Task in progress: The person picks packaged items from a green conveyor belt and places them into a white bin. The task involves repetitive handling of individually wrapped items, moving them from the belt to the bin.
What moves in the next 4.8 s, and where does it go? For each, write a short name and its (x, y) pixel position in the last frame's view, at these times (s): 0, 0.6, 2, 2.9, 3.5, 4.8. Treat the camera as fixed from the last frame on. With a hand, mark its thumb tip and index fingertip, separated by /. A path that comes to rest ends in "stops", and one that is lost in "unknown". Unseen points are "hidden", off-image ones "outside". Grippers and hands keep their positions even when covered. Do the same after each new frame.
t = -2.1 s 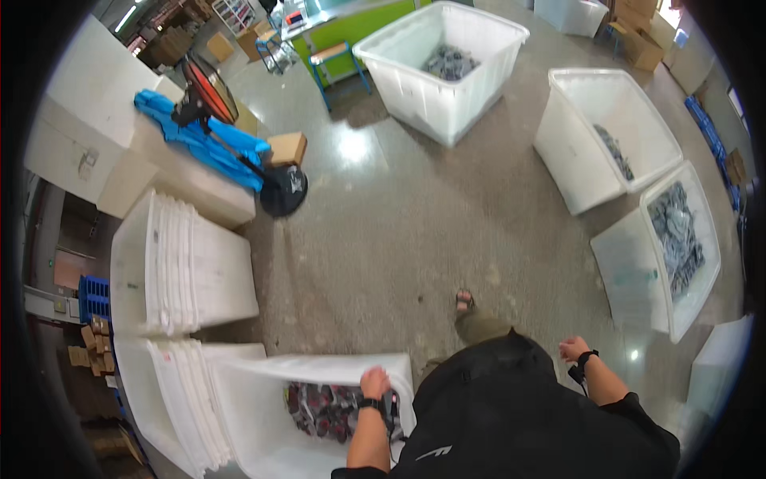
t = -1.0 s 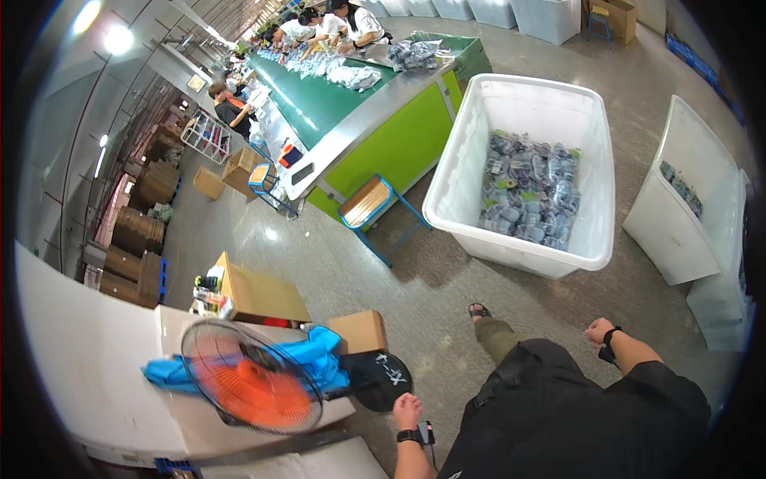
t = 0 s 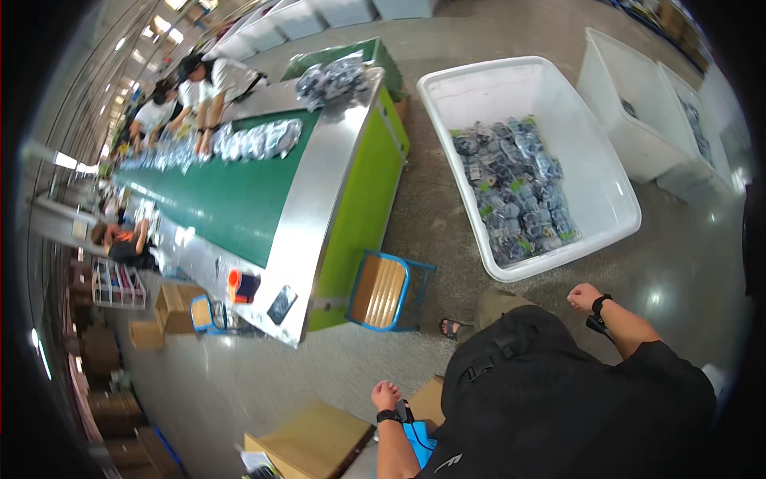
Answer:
clear bag of blue children's sandals: (281, 138) (281, 138) (281, 138) (295, 139) (326, 133) (522, 116)
left hand: (385, 382)/(386, 382) (356, 326)/(356, 326) (300, 176)/(297, 179) (298, 166)/(286, 160) (318, 148)/(310, 150) (331, 178)/(331, 181)
right hand: (569, 298)/(571, 302) (534, 276)/(535, 284) (496, 187)/(499, 190) (468, 191)/(476, 194) (388, 125)/(395, 124) (513, 160)/(522, 150)

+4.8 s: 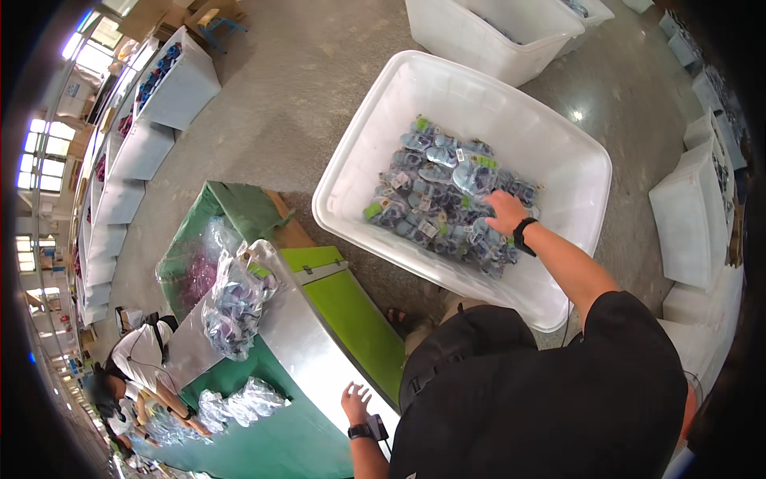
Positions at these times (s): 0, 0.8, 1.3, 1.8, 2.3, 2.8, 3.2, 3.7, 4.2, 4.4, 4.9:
clear bag of blue children's sandals: (262, 399) (262, 399) (274, 380) (304, 406) (315, 396) (381, 346) (474, 280) (472, 205) hidden hidden hidden
clear bag of blue children's sandals: (239, 410) (239, 410) (239, 410) (239, 410) (239, 410) (239, 410) (239, 410) (239, 410) (239, 410) (239, 410) (265, 396)
left hand: (354, 384)/(351, 379) (296, 397)/(292, 402) (286, 377)/(285, 383) (333, 399)/(319, 404) (336, 392)/(322, 390) (372, 336)/(382, 323) (405, 328)/(398, 320) (379, 381)/(375, 377) (364, 394)/(362, 391) (341, 397)/(337, 395) (271, 399)/(266, 405)
right hand: (489, 221)/(487, 202) (503, 262)/(503, 253) (504, 292)/(504, 281) (472, 280)/(470, 269) (444, 312)/(440, 298) (413, 359)/(375, 349) (484, 292)/(467, 276) (495, 244)/(485, 227) (487, 275)/(488, 263) (499, 274)/(501, 265) (480, 301)/(481, 288)

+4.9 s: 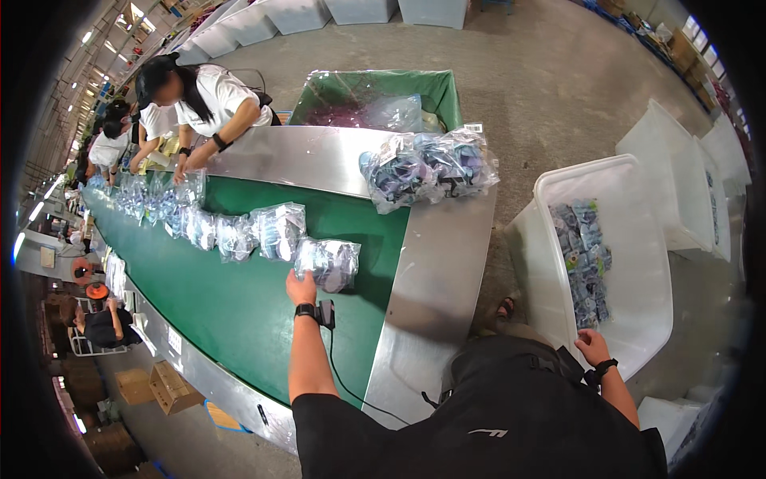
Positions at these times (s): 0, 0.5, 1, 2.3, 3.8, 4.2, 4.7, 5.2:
clear bag of blue children's sandals: (328, 263) (369, 280) (420, 305) (604, 319) hidden hidden hidden hidden
clear bag of blue children's sandals: (279, 231) (279, 231) (279, 231) (279, 231) (279, 231) (326, 236) (350, 247) (401, 295)
left hand: (310, 271)/(293, 271) (372, 304)/(349, 297) (412, 321)/(374, 306) (460, 332)/(452, 329) (361, 296)/(351, 294) (317, 251)/(301, 253) (357, 266)/(332, 267) (380, 314)/(368, 306)
right hand: (577, 343)/(580, 335) (576, 355)/(580, 348) (568, 332)/(570, 324) (592, 333)/(595, 316) (577, 330)/(579, 325) (583, 332)/(586, 325) (581, 340)/(584, 334) (572, 333)/(574, 325)

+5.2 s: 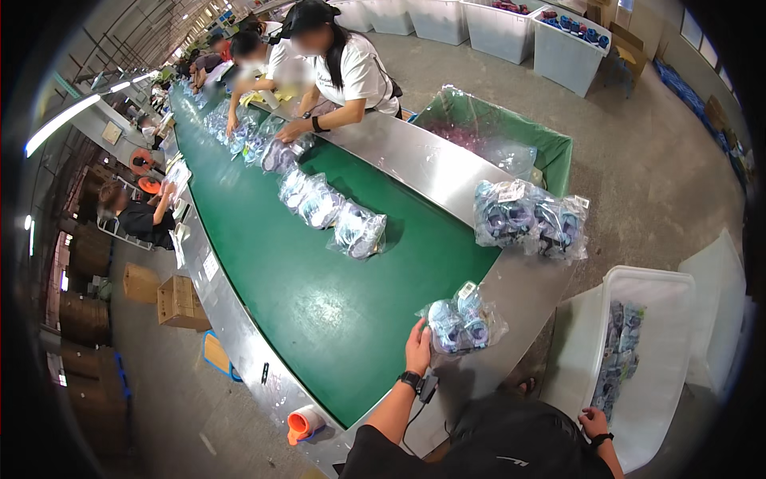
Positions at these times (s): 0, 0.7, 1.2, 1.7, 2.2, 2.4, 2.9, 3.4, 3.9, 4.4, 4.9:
clear bag of blue children's sandals: (461, 323) (494, 324) (601, 388) (606, 431) (592, 410) (592, 410) hidden hidden hidden hidden hidden
clear bag of blue children's sandals: (359, 230) (359, 230) (359, 230) (359, 230) (359, 230) (359, 230) (359, 230) (359, 230) (395, 253) (435, 297) (462, 321)
left hand: (433, 333)/(424, 321) (476, 335)/(459, 316) (577, 383)/(579, 385) (516, 395)/(511, 384) (484, 399)/(476, 391) (484, 396)/(476, 387) (467, 370)/(458, 361) (399, 301)/(387, 294) (384, 259)/(363, 256) (434, 314)/(413, 304) (458, 342)/(428, 321)
right hand: (580, 418)/(584, 413) (580, 396)/(584, 386) (574, 421)/(593, 393) (594, 445)/(605, 434) (580, 440)/(586, 432) (579, 437)/(583, 432) (574, 437)/(577, 437) (586, 418)/(590, 415) (583, 431)/(587, 425) (582, 422)/(586, 417) (576, 416)/(581, 411)

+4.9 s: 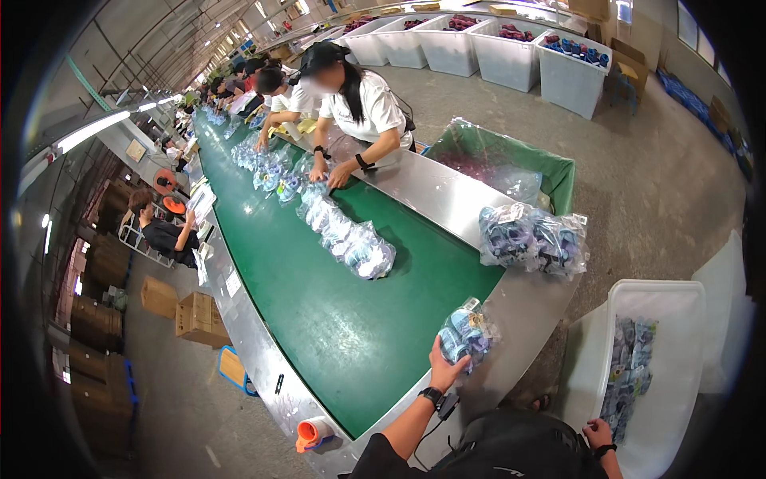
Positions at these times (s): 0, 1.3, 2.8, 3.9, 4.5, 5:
clear bag of blue children's sandals: (467, 334) (629, 456) hidden hidden hidden hidden
clear bag of blue children's sandals: (370, 253) (370, 253) (370, 253) (414, 327) (425, 321) (572, 346)
left hand: (465, 357)/(437, 338) (543, 411)/(540, 400) (455, 357)/(448, 351) (409, 340)/(418, 336) (401, 322)/(415, 321) (547, 359)/(556, 356)
right hand: (585, 431)/(590, 426) (596, 464)/(609, 450) (584, 445)/(589, 441) (577, 440)/(585, 434) (584, 432)/(591, 425) (575, 403)/(594, 370)

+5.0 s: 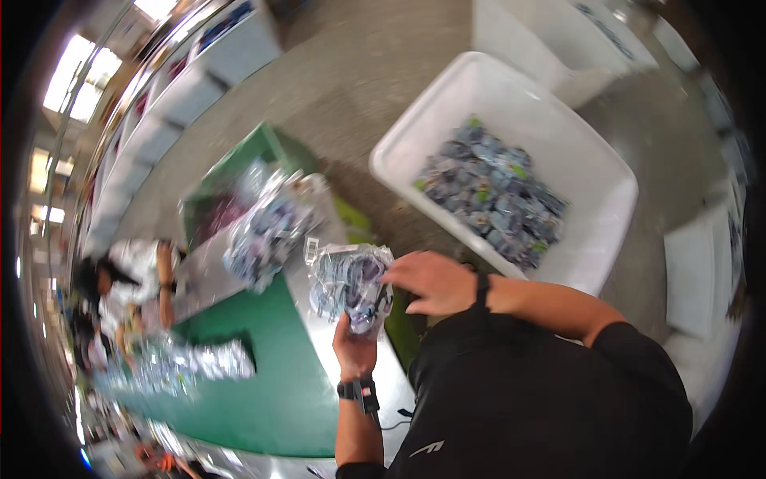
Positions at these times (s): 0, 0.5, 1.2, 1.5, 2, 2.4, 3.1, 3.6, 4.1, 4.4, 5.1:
clear bag of blue children's sandals: (349, 284) (478, 263) (545, 202) (540, 202) hidden hidden hidden hidden hidden hidden hidden
clear bag of blue children's sandals: (230, 359) (230, 359) (230, 359) (230, 359) (230, 359) (230, 359) (263, 362) (289, 359) (331, 321) (419, 267) (556, 222)
left hand: (343, 315)/(354, 298) (464, 280)/(470, 281) (410, 344)/(401, 340) (401, 351)/(394, 349) (377, 348)/(371, 347) (312, 358)/(305, 359) (304, 345)/(288, 352) (298, 359)/(308, 358) (325, 336)/(335, 331) (390, 284)/(403, 283) (441, 287)/(435, 281)
right hand: (413, 309)/(386, 279) (501, 279)/(493, 255) (563, 229)/(562, 216) (548, 250)/(549, 241) (543, 263)/(544, 256) (517, 253)/(516, 245) (521, 277)/(521, 266) (506, 275)/(505, 264) (423, 293)/(412, 274) (437, 301)/(413, 276) (553, 246)/(550, 229)

